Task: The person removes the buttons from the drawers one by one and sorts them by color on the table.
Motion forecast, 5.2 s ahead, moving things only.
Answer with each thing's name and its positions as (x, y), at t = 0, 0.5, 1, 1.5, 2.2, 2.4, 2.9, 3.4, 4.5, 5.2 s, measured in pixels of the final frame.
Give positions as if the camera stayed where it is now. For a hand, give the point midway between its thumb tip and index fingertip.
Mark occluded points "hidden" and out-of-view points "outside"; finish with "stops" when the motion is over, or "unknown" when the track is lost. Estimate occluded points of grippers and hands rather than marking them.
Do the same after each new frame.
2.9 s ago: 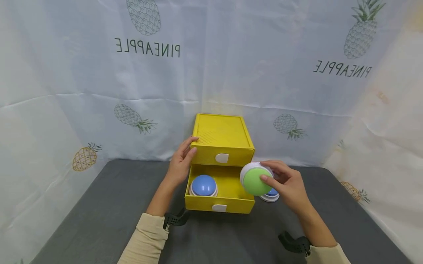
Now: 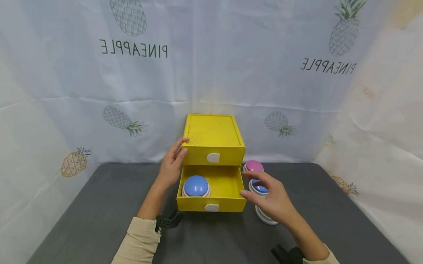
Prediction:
blue button with white base: (196, 187) (196, 187) (196, 186) (196, 188) (198, 183) (209, 179) (255, 172) (280, 168) (283, 184) (284, 187)
right hand: (242, 184) (203, 181) (195, 183) (194, 189) (196, 181) (209, 174) (260, 165) (289, 161) (292, 180) (295, 180)

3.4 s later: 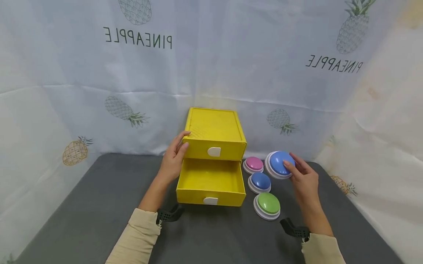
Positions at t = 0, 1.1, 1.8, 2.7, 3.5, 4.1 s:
blue button with white base: (280, 164) (282, 181) (282, 184) stops
yellow drawer with white handle: (211, 197) (211, 197) (211, 197) (211, 197) (211, 196) (212, 180)
right hand: (289, 157) (291, 177) (294, 177) (234, 188) (213, 200) (213, 183)

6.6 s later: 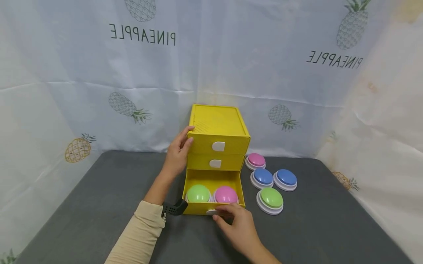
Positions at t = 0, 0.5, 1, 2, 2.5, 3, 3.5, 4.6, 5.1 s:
pink button with white base: (226, 195) (226, 195) (223, 194) (223, 193) (225, 189) (239, 174) (264, 155) (272, 154) (273, 156)
right hand: (213, 216) (218, 194) (215, 191) (220, 192) (224, 190) (243, 174) (270, 152) (280, 152) (279, 155)

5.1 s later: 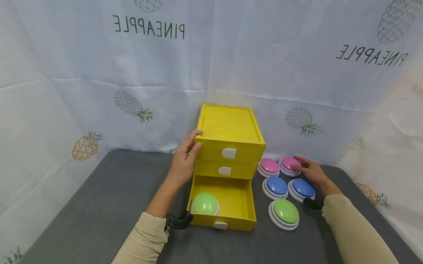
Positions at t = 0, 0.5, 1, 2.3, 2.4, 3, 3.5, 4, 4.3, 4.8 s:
right hand: (295, 162) (296, 167) (292, 159) (221, 178) (215, 182) (205, 194) (203, 200) (202, 202) (202, 203) (209, 194)

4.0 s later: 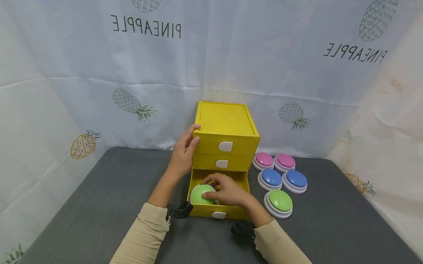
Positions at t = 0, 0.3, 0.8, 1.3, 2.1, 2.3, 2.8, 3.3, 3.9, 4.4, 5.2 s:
green button with white base: (203, 195) (203, 195) (210, 189) (229, 184) (289, 194) (295, 197) (308, 201) (306, 204) stops
right hand: (201, 194) (201, 194) (207, 186) (232, 179) (299, 189) (306, 192) (318, 195) (315, 197) (312, 201) (309, 201) (292, 197)

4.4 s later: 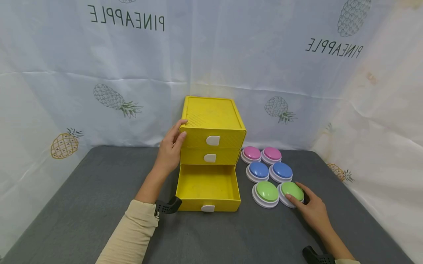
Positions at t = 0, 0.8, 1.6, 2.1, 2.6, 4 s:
yellow drawer with white handle: (208, 205) (208, 205) (208, 205) (207, 202) (208, 187) (208, 172)
right hand: (294, 191) (278, 187) (216, 209) (209, 207) (210, 191) (211, 173)

